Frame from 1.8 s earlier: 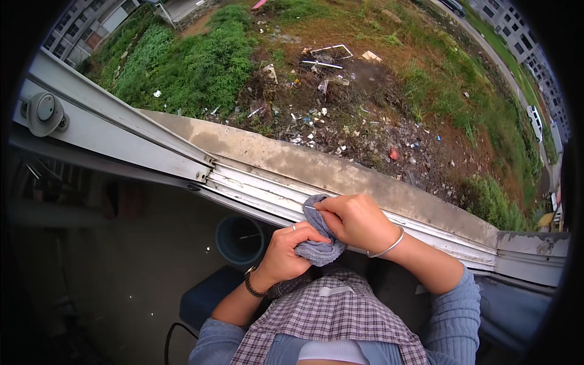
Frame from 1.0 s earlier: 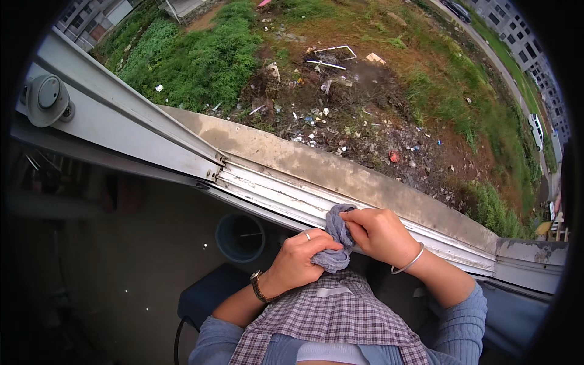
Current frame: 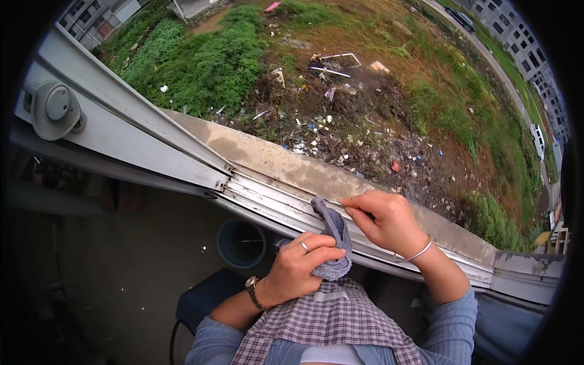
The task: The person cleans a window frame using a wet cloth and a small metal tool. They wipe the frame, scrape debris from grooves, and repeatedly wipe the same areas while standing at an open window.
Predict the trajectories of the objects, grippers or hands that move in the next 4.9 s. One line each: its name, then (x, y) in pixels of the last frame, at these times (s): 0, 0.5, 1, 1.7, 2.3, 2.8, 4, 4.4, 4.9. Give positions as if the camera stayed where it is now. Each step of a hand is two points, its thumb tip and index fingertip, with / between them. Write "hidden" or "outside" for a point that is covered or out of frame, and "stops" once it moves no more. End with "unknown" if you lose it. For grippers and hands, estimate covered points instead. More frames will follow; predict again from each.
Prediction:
gray-blue cloth: (336, 239) (328, 230) (320, 228) (315, 226) (317, 226) (314, 224) (312, 226) (317, 230) (283, 216)
small black-handled screwdriver: (339, 202) (337, 197) (315, 198) (321, 198) (328, 201) (326, 208) (333, 190) (328, 202) hidden
left hand: (317, 267)/(340, 250) (306, 259)/(326, 243) (302, 252)/(316, 232) (294, 250)/(316, 230) (292, 253)/(319, 234) (294, 247)/(314, 228) (289, 249)/(307, 229) (291, 249)/(306, 230) (265, 231)/(277, 210)
right hand: (351, 212)/(346, 203) (341, 204)/(341, 198) (327, 211)/(328, 206) (331, 210)/(332, 205) (337, 210)/(332, 203) (335, 211)/(335, 206) (334, 194)/(335, 191) (340, 215)/(338, 209) (287, 191)/(286, 186)

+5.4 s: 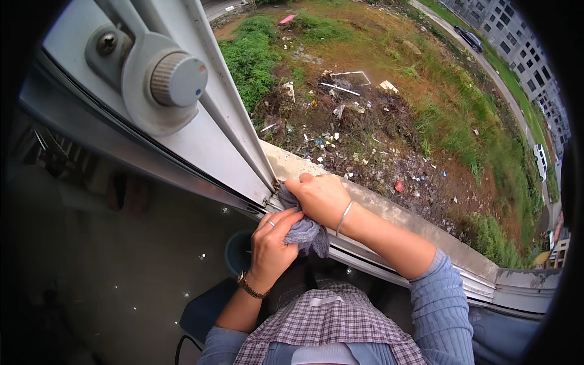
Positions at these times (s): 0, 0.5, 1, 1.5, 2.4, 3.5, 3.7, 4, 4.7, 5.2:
gray-blue cloth: (306, 230) (308, 227) (314, 230) (305, 231) (346, 250) (319, 238) (343, 245) (334, 242) (414, 273) (338, 257)
small black-handled screwdriver: hidden hidden hidden hidden hidden hidden (357, 218) (383, 232) (429, 257) (444, 263)
left hand: (289, 235)/(301, 213) (292, 239)/(304, 219) (295, 247)/(311, 228) (292, 233)/(301, 216) (321, 270)/(344, 256) (307, 247)/(323, 233) (330, 266)/(346, 253) (321, 259)/(338, 245) (394, 289)/(416, 279) (327, 264)/(349, 247)
right hand: (298, 197)/(298, 190) (304, 196)/(303, 194) (318, 205)/(319, 202) (300, 200)/(300, 192) (360, 230)/(360, 226) (324, 211)/(326, 207) (365, 228)/(362, 223) (340, 215)/(338, 211) (433, 263)/(433, 260) (342, 224)/(345, 218)

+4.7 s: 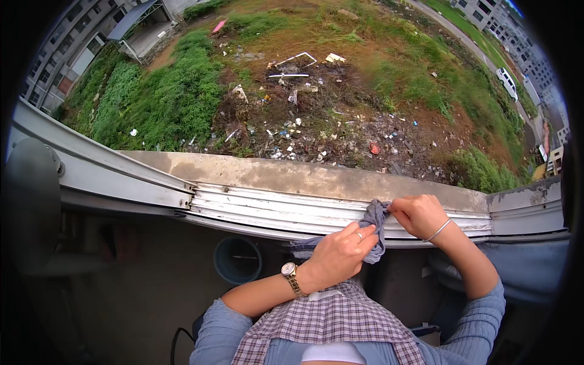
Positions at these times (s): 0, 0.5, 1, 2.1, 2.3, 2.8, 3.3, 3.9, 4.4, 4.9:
gray-blue cloth: (373, 230) (277, 234) (419, 231) (331, 235) (410, 231) (452, 241) (380, 244) (475, 238) (398, 241) (259, 227)
small black-handled screwdriver: (388, 208) (412, 210) (432, 212) (428, 208) (427, 207) (455, 214) hidden hidden hidden hidden
left hand: (353, 253)/(374, 236) (266, 243)/(279, 221) (401, 255)/(423, 239) (320, 254)/(334, 236) (398, 250)/(414, 236) (429, 264)/(454, 248) (377, 254)/(394, 238) (463, 256)/(478, 247) (363, 277)/(392, 257) (245, 257)/(246, 230)
right hand: (395, 214)/(393, 210) (272, 200)/(274, 193) (436, 216)/(436, 216) (341, 201)/(338, 197) (431, 213)/(428, 211) (459, 217)/(458, 215) (376, 208)/(374, 204) (484, 221)/(482, 220) (396, 212)/(395, 209) (243, 190)/(234, 186)

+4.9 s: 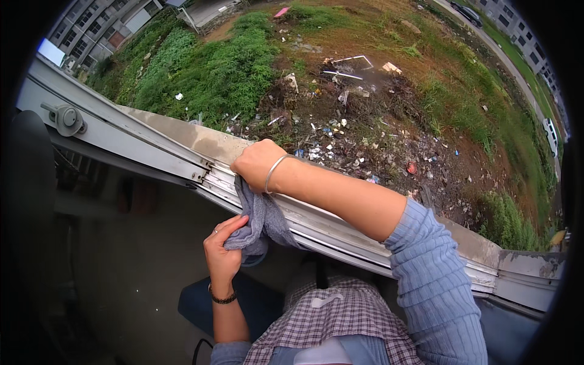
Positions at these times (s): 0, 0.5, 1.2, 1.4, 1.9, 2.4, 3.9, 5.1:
gray-blue cloth: (259, 217) (331, 244) (315, 248) (275, 228) (278, 228) (232, 207) (253, 216) (452, 288)
small black-handled screwdriver: hidden (331, 206) (319, 217) (260, 195) (280, 198) hidden hidden (462, 261)
left hand: (238, 242)/(245, 217) (299, 279)/(328, 261) (268, 269)/(295, 255) (252, 257)/(270, 240) (249, 257)/(267, 242) (218, 227)/(225, 207) (232, 246)/(245, 228) (412, 305)/(436, 301)
right hand: (253, 178)/(246, 172) (340, 210)/(339, 206) (334, 226)/(334, 218) (277, 201)/(271, 188) (285, 198)/(286, 192) (222, 173)/(218, 168) (254, 183)/(252, 177) (463, 266)/(467, 262)

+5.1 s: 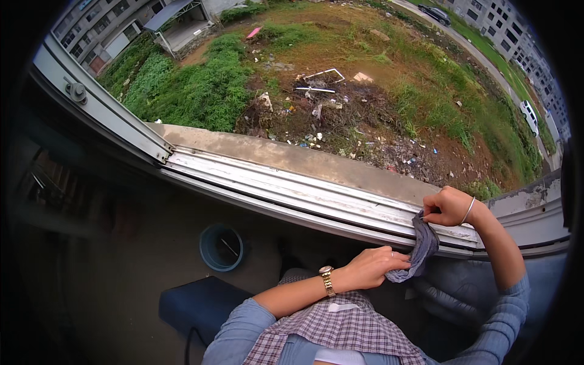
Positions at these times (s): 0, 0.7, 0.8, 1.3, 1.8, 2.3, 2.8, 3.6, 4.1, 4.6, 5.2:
gray-blue cloth: (422, 246) (210, 192) (196, 188) (167, 185) (285, 172) (418, 205) (390, 222) (408, 224) (403, 222) (400, 223) (411, 231)
small black-handled screwdriver: (425, 215) (329, 192) (309, 188) (207, 163) (367, 206) (439, 289) (436, 301) (432, 284) (472, 262) (460, 266) (474, 257)
left hand: (380, 272)/(408, 264) (200, 221)/(202, 204) (187, 221)/(189, 200) (141, 187)/(159, 164) (269, 138)/(274, 128) (456, 229)/(460, 217) (431, 230)/(440, 226) (461, 232)/(458, 224) (446, 229)/(450, 219) (444, 228)/(448, 222) (457, 234)/(462, 230)
right hand: (428, 220)/(431, 215) (212, 163)/(213, 157) (198, 162)/(200, 156) (189, 184)/(199, 164) (354, 209)/(358, 194) (435, 292)/(443, 277) (432, 300)/(440, 292) (427, 284)/(436, 276) (469, 268)/(474, 262) (459, 269)/(463, 264) (471, 262)/(477, 256)

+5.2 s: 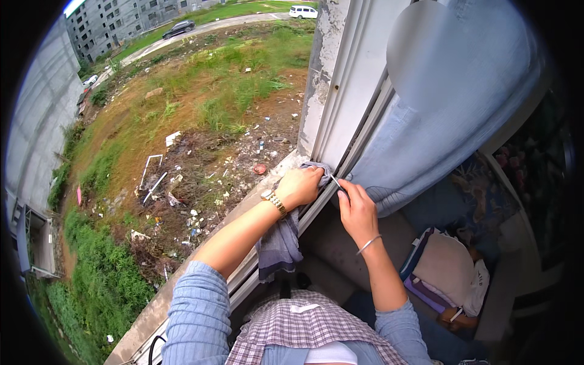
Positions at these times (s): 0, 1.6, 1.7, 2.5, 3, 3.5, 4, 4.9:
gray-blue cloth: (283, 230) (298, 229) (296, 228) (298, 231) (298, 230) (301, 232) (285, 241) (281, 240)
small black-handled screwdriver: (339, 186) (333, 173) (328, 172) (324, 159) (325, 158) (323, 167) (333, 174) (318, 176)
left hand: (313, 185)/(314, 177) (322, 191)/(328, 180) (318, 190)/(324, 180) (316, 185)/(323, 176) (319, 188)/(323, 180) (317, 190)/(323, 183) (307, 207)/(319, 187) (299, 204)/(306, 189)
right hand: (342, 192)/(340, 182) (337, 178)/(339, 178) (334, 177)/(336, 177) (326, 157)/(328, 156) (331, 155)/(332, 155) (330, 165)/(330, 165) (335, 179)/(338, 177) (323, 176)/(323, 174)

